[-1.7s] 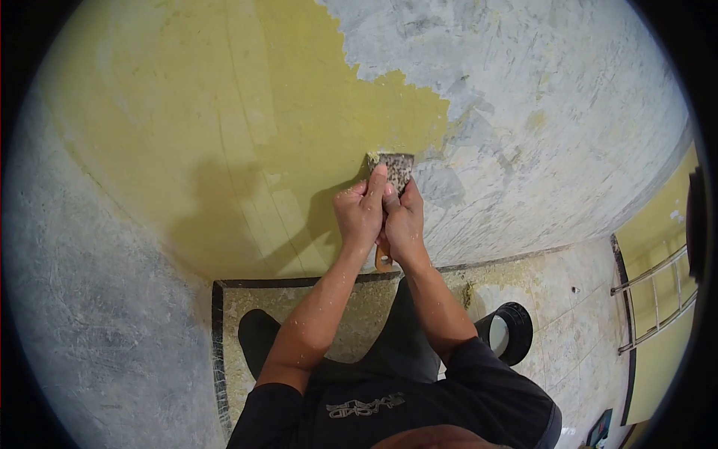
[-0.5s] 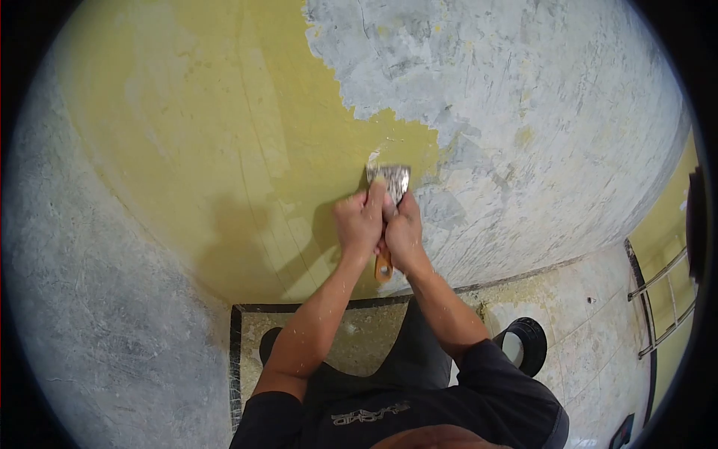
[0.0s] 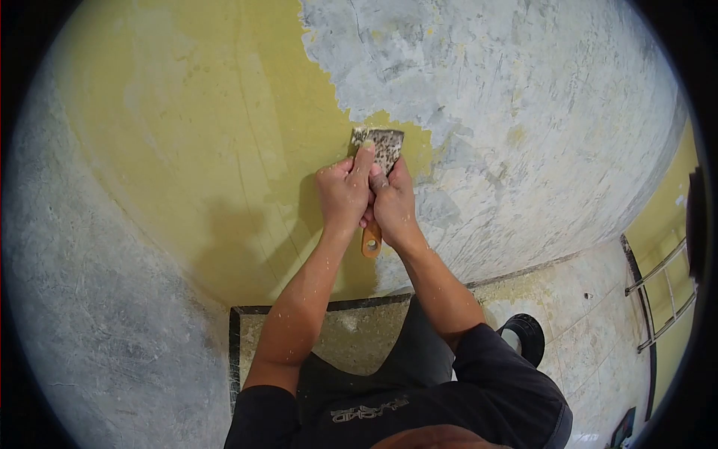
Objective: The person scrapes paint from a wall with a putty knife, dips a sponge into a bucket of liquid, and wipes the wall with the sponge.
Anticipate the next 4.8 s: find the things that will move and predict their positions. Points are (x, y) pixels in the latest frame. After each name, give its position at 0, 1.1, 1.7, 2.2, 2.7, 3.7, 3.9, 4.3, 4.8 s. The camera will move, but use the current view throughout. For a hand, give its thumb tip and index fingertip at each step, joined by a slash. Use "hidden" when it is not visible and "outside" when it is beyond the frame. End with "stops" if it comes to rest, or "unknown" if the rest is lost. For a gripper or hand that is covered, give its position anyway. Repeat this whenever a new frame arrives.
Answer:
putty knife with orange handle: (376, 171) (394, 179) (403, 213) (408, 217) (408, 220) (381, 260) (379, 247) (379, 230) (393, 238)
left hand: (368, 150)/(375, 185) (387, 156)/(391, 191) (395, 197)/(396, 221) (400, 199)/(402, 223) (398, 195)/(402, 218) (371, 249)/(379, 266) (366, 239)/(379, 249) (368, 224)/(379, 245) (379, 231)/(401, 244)
right hand: (372, 171)/(371, 166) (390, 172)/(387, 170) (400, 209)/(400, 200) (404, 212)/(402, 203) (402, 208)/(401, 199) (381, 250)/(376, 251) (380, 237)/(376, 239) (381, 223)/(379, 224) (393, 239)/(397, 233)

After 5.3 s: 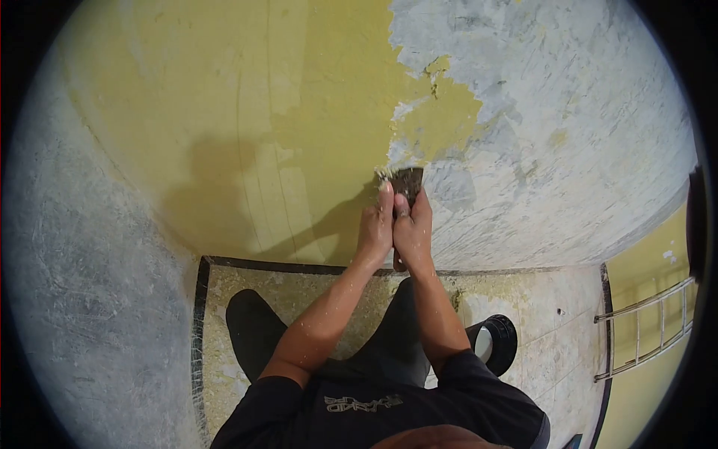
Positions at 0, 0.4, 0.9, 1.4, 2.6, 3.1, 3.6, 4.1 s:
putty knife with orange handle: (402, 200) (396, 195) (398, 190) (397, 188) (402, 147) (399, 67) (376, 162) (391, 245)
left hand: (384, 186)/(398, 218) (379, 182)/(384, 220) (386, 174)/(383, 192) (384, 160)/(384, 184) (387, 120)/(388, 155) (375, 37)/(388, 89) (358, 158)/(364, 179) (348, 279)/(360, 283)
right hand: (399, 196)/(401, 191) (392, 194)/(391, 187) (394, 184)/(392, 176) (392, 176)/(391, 164) (399, 135)/(397, 126) (393, 63)/(391, 59) (374, 165)/(384, 155) (388, 250)/(393, 244)

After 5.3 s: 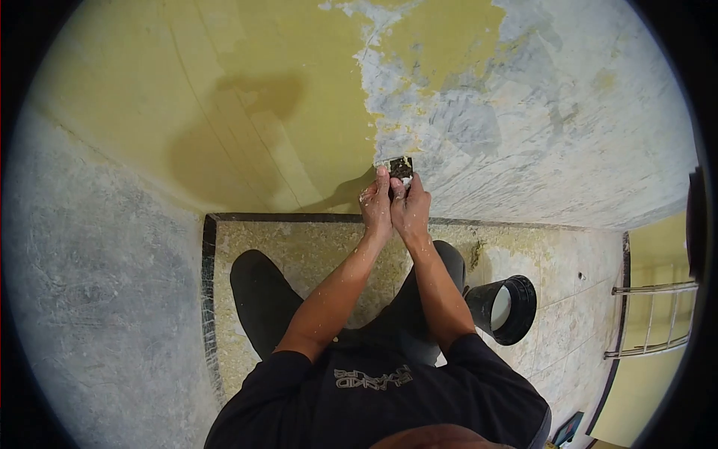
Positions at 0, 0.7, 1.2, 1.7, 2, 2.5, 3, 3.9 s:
putty knife with orange handle: (397, 182) (403, 182) (405, 181) (401, 173) (402, 175) (381, 167) (395, 180) (386, 149)
left hand: (380, 171)/(394, 182) (384, 178)/(400, 181) (392, 177)/(408, 182) (385, 164)/(403, 173) (384, 170)/(405, 180) (362, 159)/(383, 172) (383, 164)/(389, 184) (365, 126)/(377, 150)
right hand: (396, 180)/(402, 184) (401, 185)/(406, 185) (403, 182)/(410, 184) (398, 176)/(404, 174) (401, 179)/(407, 177) (375, 164)/(375, 155) (391, 179)/(389, 172) (383, 148)/(383, 135)

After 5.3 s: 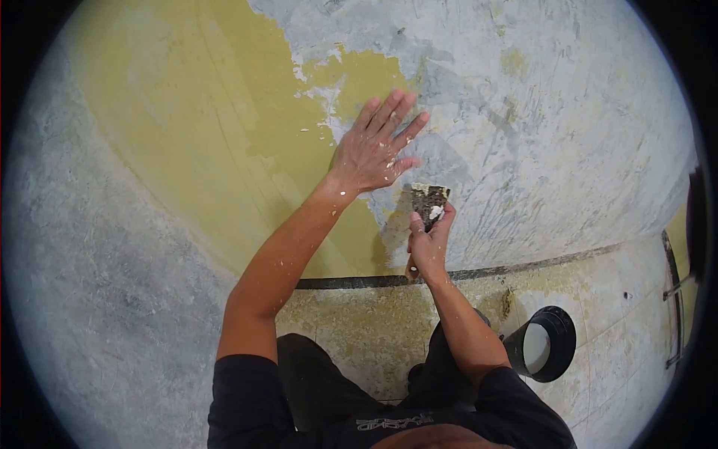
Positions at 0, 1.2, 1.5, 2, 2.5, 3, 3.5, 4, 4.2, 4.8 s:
putty knife with orange handle: (425, 222) (422, 219) (426, 162) outside outside outside (397, 16) (404, 10) (404, 24) (402, 4)
left hand: (417, 163)/(426, 115) (395, 244)/(393, 216) (398, 128)/(405, 153) outside outside outside (382, 2)/(397, 12) (382, 15)/(400, 10) (379, 32)/(405, 29) (386, 12)/(390, 15)
right hand: (415, 217)/(434, 203) (418, 216)/(416, 214) (424, 142)/(414, 150) (393, 44)/(359, 27) (371, 27)/(352, 9) (374, 36)/(373, 21) (411, 34)/(403, 10) (411, 12)/outside (413, 23)/(421, 9) (397, 3)/outside

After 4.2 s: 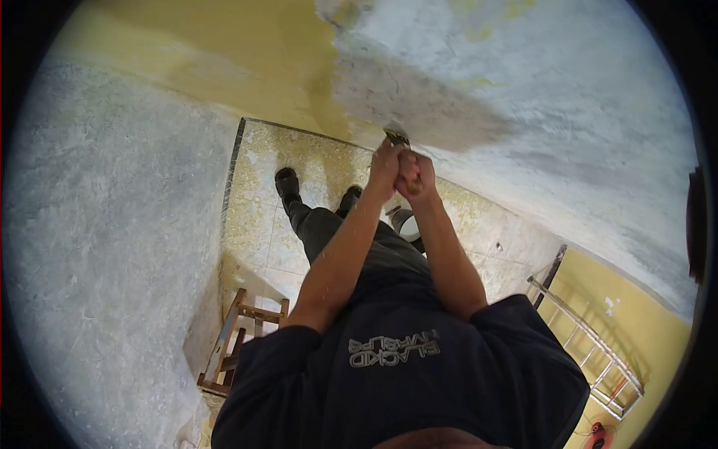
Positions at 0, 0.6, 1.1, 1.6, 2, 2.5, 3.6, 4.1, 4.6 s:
putty knife with orange handle: (403, 152) (405, 156) (403, 155) (404, 155) (391, 148) (410, 160) (413, 167) (412, 154) (411, 152)
left hand: (391, 140)/(404, 147) (400, 141)/(402, 142) (399, 147)/(402, 147) (400, 145)/(400, 144) (391, 146)/(398, 148) (406, 150)/(408, 150) (401, 148)/(413, 155) (406, 141)/(417, 144) (401, 138)/(413, 144)
right hand: (407, 153)/(414, 157) (407, 147)/(414, 155) (406, 149)/(414, 156) (406, 149)/(413, 155) (398, 146)/(404, 154) (412, 156)/(417, 163) (411, 168)/(403, 161) (408, 161)/(413, 151) (405, 162)/(414, 155)

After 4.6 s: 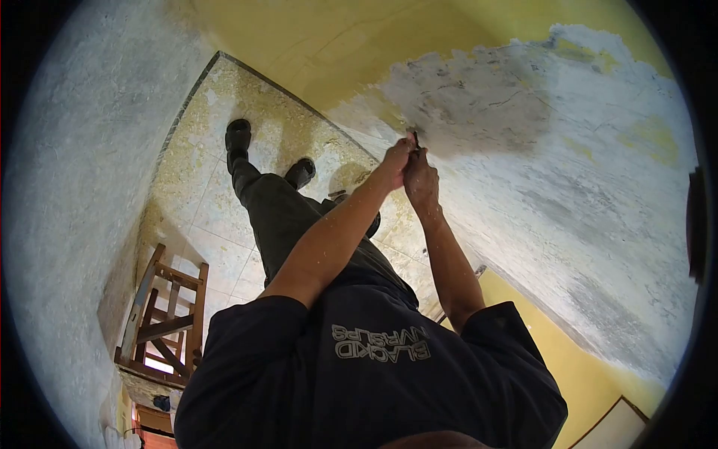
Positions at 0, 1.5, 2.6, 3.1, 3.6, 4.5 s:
putty knife with orange handle: (416, 149) (410, 141) (404, 144) (402, 137) (395, 134) (390, 132)
left hand: (413, 133)/(419, 143) (403, 128)/(414, 134) (405, 131)/(409, 139) (400, 124)/(403, 130) (392, 125)/(395, 131) (388, 120)/(393, 125)
right hand: (410, 158)/(417, 153) (405, 152)/(410, 149) (398, 152)/(400, 148) (394, 147)/(394, 145) (390, 144)/(392, 141) (384, 142)/(386, 138)

